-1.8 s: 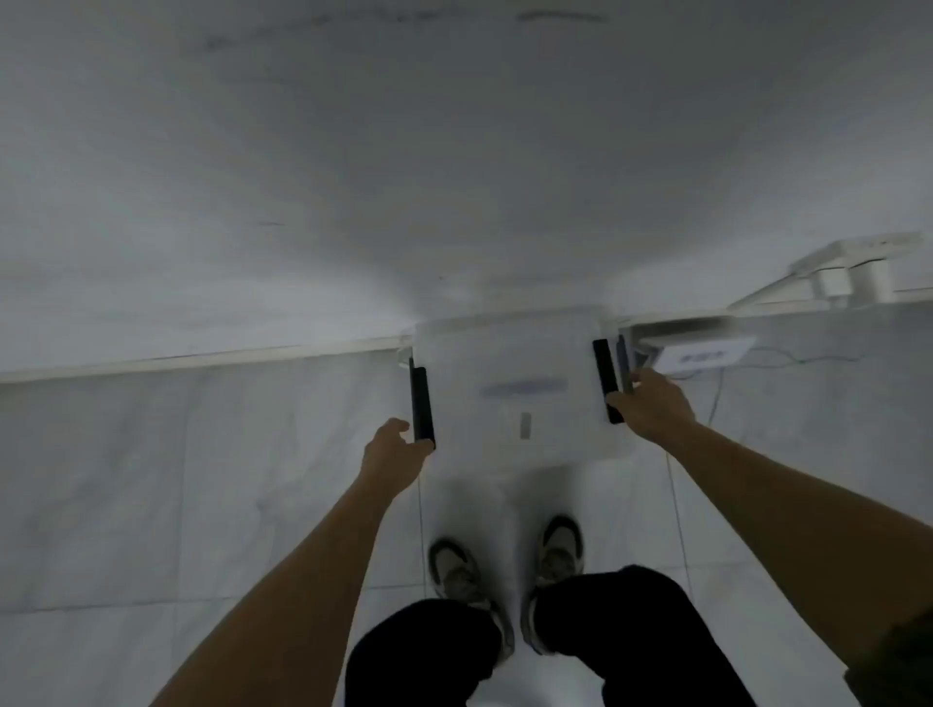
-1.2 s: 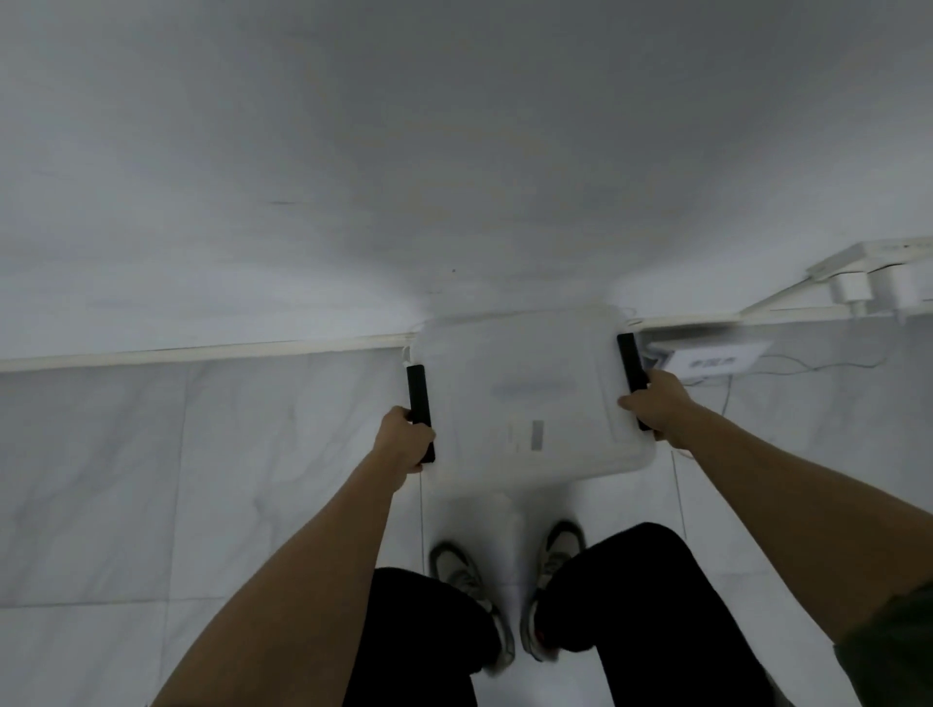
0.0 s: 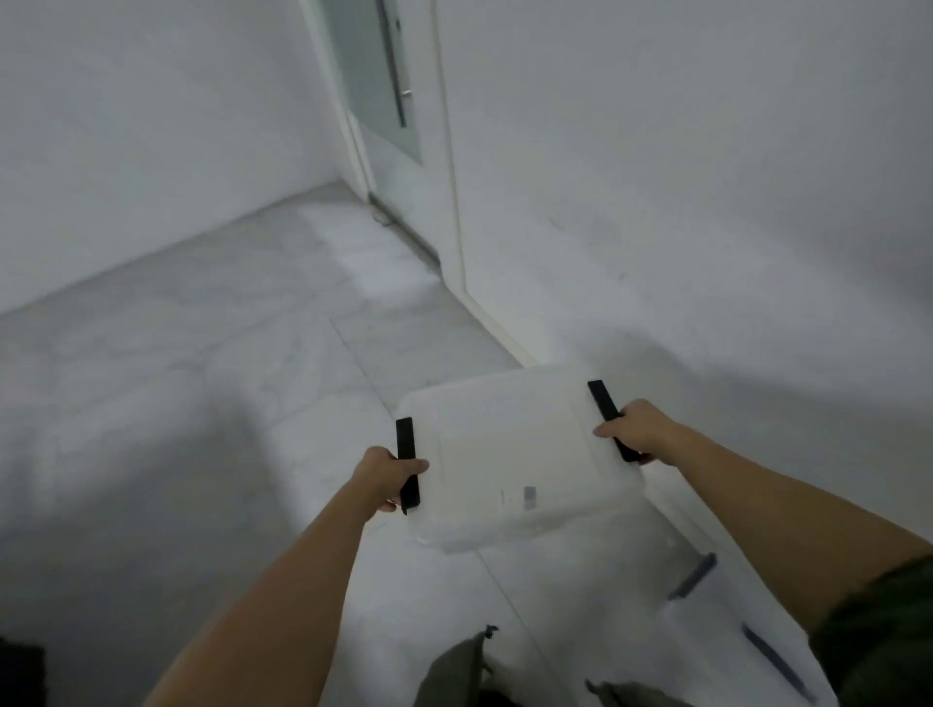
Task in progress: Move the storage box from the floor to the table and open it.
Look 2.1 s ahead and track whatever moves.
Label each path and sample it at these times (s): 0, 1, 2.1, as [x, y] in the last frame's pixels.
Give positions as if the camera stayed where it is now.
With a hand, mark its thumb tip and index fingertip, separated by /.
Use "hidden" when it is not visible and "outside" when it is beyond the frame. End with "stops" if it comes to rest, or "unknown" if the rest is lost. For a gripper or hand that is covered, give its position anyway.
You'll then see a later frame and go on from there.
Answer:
clear plastic storage box with black latches: [522, 464] [1, 477] outside
clear plastic box lid: [519, 449] outside outside
small white remote control with display: [519, 499] [26, 481] outside
left hand: [426, 463]/[405, 475] outside outside
right hand: [592, 434]/[612, 434] [13, 395]/[44, 386] outside

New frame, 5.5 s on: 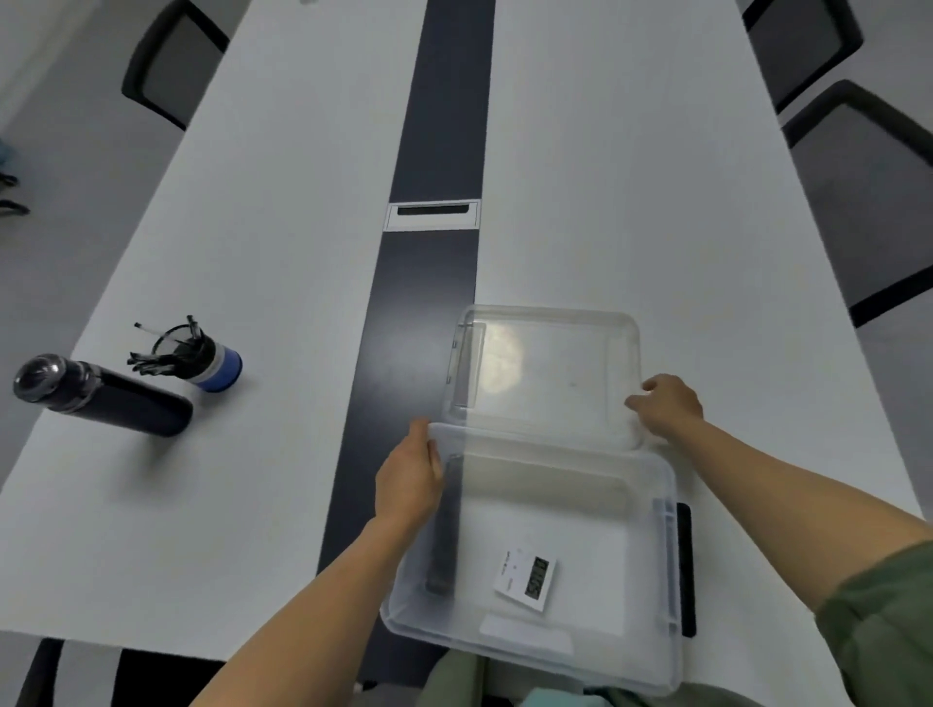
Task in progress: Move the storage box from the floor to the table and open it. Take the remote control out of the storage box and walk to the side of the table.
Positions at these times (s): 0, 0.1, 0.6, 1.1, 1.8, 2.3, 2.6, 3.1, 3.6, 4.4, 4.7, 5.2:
small white remote control with display: [525, 577] [525, 577] [525, 577] [511, 567] [768, 695] outside outside outside outside outside outside outside
left hand: [439, 441]/[433, 435] [436, 439]/[432, 432] [415, 491]/[416, 461] [415, 499]/[410, 464] [660, 592]/[654, 585] outside outside outside outside outside outside outside
right hand: [630, 402]/[646, 393] [627, 392]/[643, 380] [511, 562]/[575, 523] [501, 587]/[571, 536] outside/[796, 639] outside outside outside outside outside outside outside

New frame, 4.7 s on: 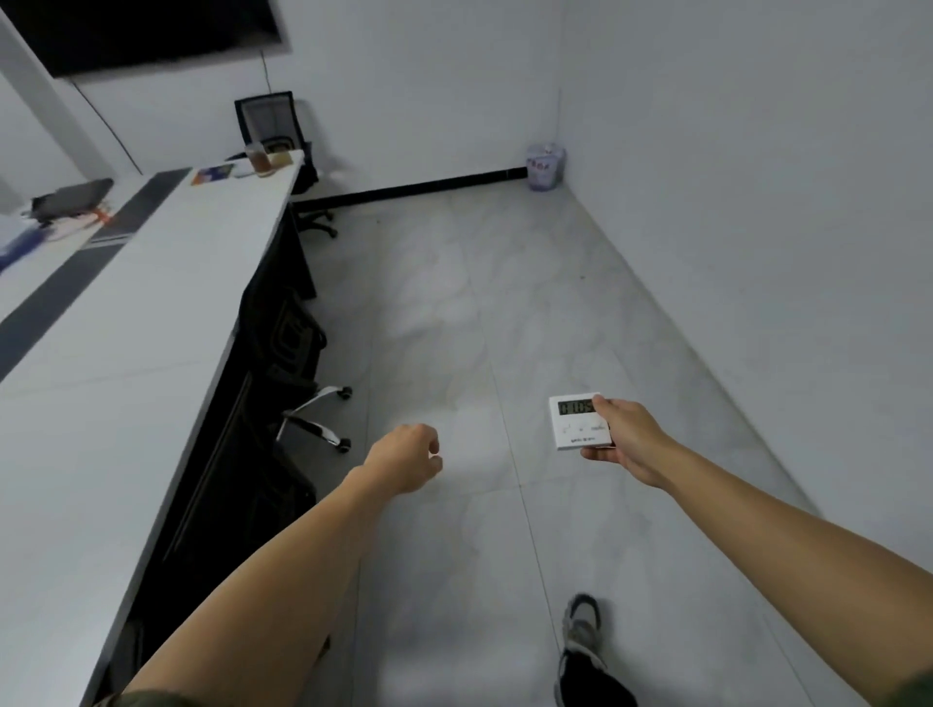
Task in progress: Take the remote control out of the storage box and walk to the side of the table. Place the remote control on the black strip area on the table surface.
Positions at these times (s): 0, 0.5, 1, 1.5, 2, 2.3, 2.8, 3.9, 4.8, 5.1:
small white remote control with display: [580, 421] [506, 237] [455, 156] [424, 125] [381, 109] [356, 93] [321, 85] [222, 103] [191, 128] [182, 128]
left hand: [439, 458]/[434, 450] [422, 280]/[418, 283] [391, 182]/[388, 185] [381, 145]/[379, 148] [347, 127]/[344, 130] [325, 108]/[324, 113] [299, 101]/[298, 105] [226, 113]/[225, 118] [207, 130]/[208, 135] [189, 125]/[192, 131]
right hand: [596, 399]/[578, 413] [513, 222]/[507, 233] [460, 143]/[454, 153] [427, 115]/[424, 123] [383, 101]/[381, 108] [359, 85]/[356, 92] [322, 78]/[321, 84] [216, 98]/[221, 103] [180, 123]/[189, 128] [171, 124]/[180, 129]

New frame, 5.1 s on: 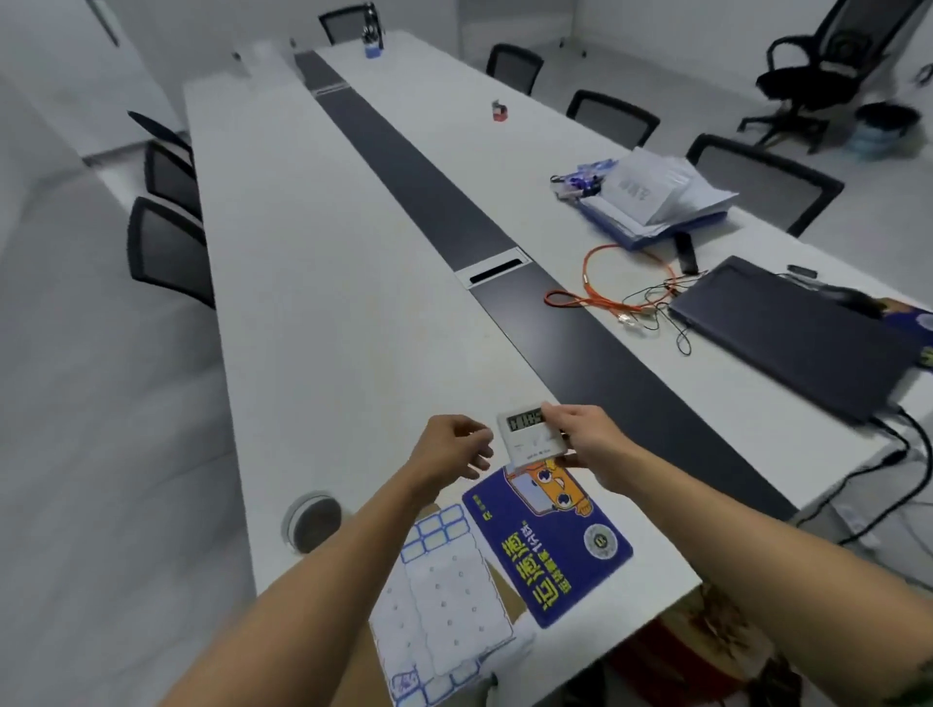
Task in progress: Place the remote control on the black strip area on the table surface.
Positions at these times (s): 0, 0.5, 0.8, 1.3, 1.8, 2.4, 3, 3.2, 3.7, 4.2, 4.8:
small white remote control with display: [531, 434] [510, 414] [492, 417] [484, 400] [480, 403] [474, 414] [477, 436] [486, 446] [598, 392] [586, 387] [581, 393]
left hand: [486, 432]/[488, 439] [484, 394]/[486, 400] [470, 395]/[469, 405] [465, 389]/[470, 390] [466, 414]/[467, 390] [441, 408]/[445, 416] [447, 425]/[455, 418] [460, 428]/[469, 424] [495, 463]/[483, 453] [503, 525]/[470, 476] [502, 517]/[469, 471]
right hand: [544, 405]/[531, 428] [534, 430]/[518, 375] [517, 436]/[501, 388] [499, 409]/[499, 425] [498, 411]/[494, 430] [488, 449]/[499, 400] [503, 457]/[490, 389] [509, 465]/[498, 408] [590, 414]/[619, 380] [575, 404]/[611, 382] [596, 382]/[599, 390]

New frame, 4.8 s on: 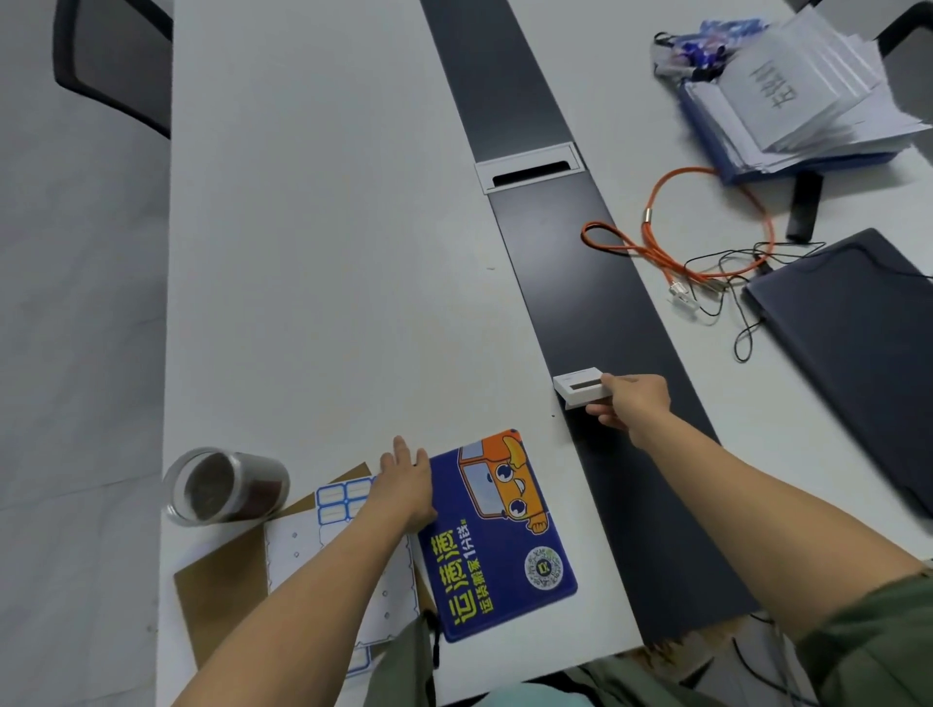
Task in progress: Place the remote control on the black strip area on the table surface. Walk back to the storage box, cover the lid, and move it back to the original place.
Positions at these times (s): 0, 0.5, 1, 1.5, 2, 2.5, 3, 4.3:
small white remote control with display: [582, 386] [582, 388] [584, 388] [582, 409] [582, 409] hidden hidden hidden
left hand: [440, 509]/[420, 442] [437, 508]/[419, 442] [438, 510]/[420, 443] [418, 441]/[416, 411] [156, 502]/[164, 463] outside outside outside
right hand: [606, 379]/[608, 386] [607, 380]/[613, 389] [612, 379]/[620, 398] [589, 361]/[598, 363] [353, 416]/[371, 380] outside outside outside

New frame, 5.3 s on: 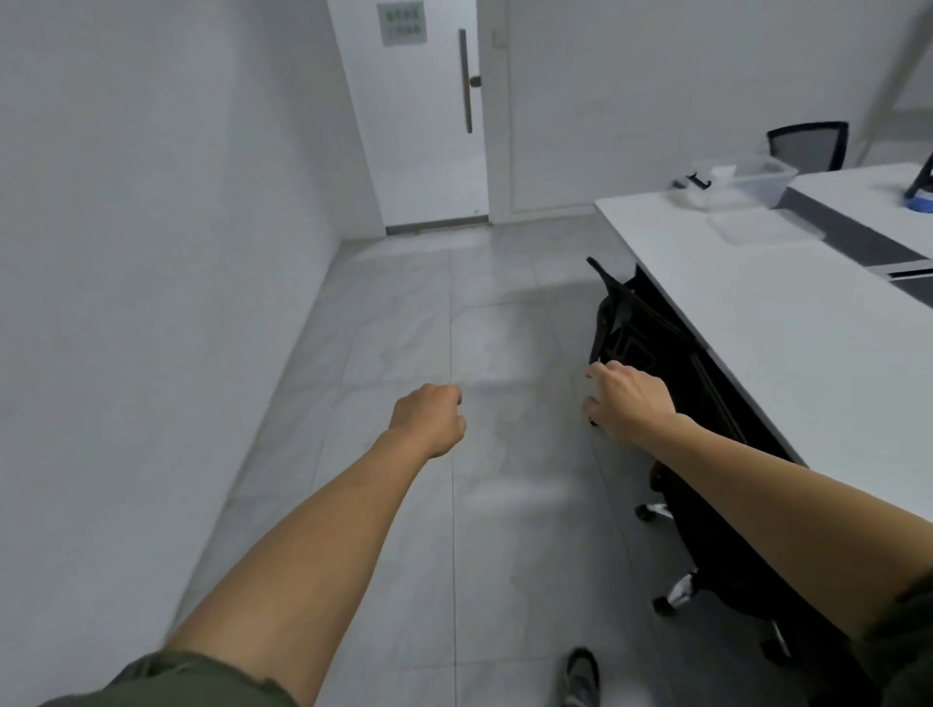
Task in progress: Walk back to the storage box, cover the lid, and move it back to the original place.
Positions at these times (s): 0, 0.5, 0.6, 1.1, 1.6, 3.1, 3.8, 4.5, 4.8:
left hand: [455, 413]/[454, 399] [469, 253]/[466, 254] [467, 240]/[464, 240] [461, 178]/[461, 180] [488, 153]/[488, 154] [653, 104]/[658, 106] [764, 113]/[772, 118] [788, 157]/[796, 164] [788, 169]/[801, 174]
right hand: [589, 395]/[591, 371] [543, 243]/[546, 234] [536, 232]/[539, 223] [519, 183]/[525, 177] [532, 157]/[538, 154] [681, 116]/[690, 117] [769, 125]/[779, 129] [752, 180]/[752, 189] [727, 206]/[717, 217]

